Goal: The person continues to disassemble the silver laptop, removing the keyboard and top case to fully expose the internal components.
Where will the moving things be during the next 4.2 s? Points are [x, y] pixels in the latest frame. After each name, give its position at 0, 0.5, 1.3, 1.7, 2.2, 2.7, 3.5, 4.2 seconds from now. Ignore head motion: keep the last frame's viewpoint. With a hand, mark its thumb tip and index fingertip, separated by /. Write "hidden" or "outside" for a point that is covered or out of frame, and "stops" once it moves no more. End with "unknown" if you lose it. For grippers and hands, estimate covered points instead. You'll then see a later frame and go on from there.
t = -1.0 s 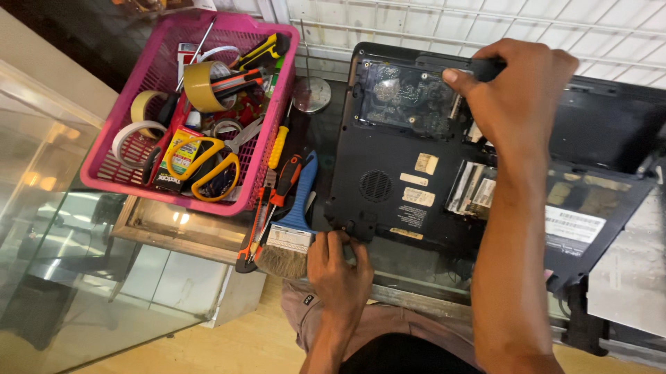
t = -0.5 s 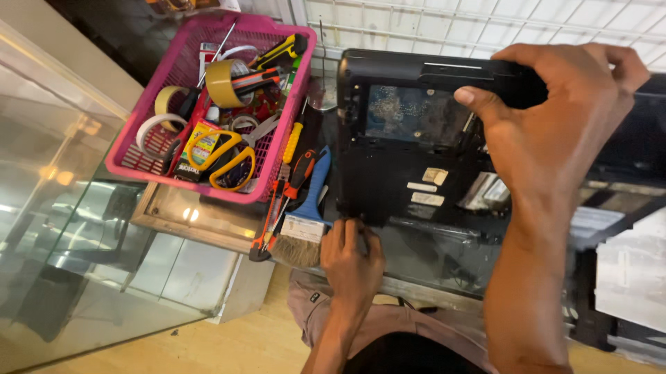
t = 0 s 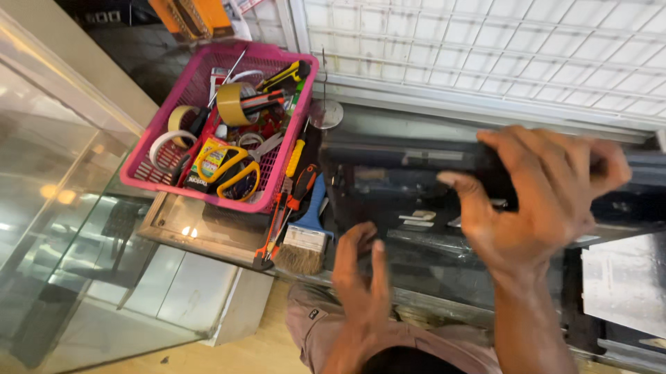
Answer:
black and silver laptop: [473, 192] [472, 198] [463, 249] [445, 252] [455, 233] [452, 236] [455, 231] [466, 220]
left hand: [378, 248]/[373, 233] [428, 265]/[367, 221] [401, 328]/[386, 314] [395, 330]/[358, 298] [394, 311]/[376, 314] [398, 313]/[384, 301] [407, 313]/[380, 291] [406, 297]/[391, 304]
right hand: [435, 176]/[484, 143] [447, 209]/[491, 183] [436, 314]/[445, 312] [449, 354]/[463, 276] [461, 325]/[461, 273] [463, 340]/[458, 282] [455, 335]/[461, 272] [486, 279]/[484, 245]

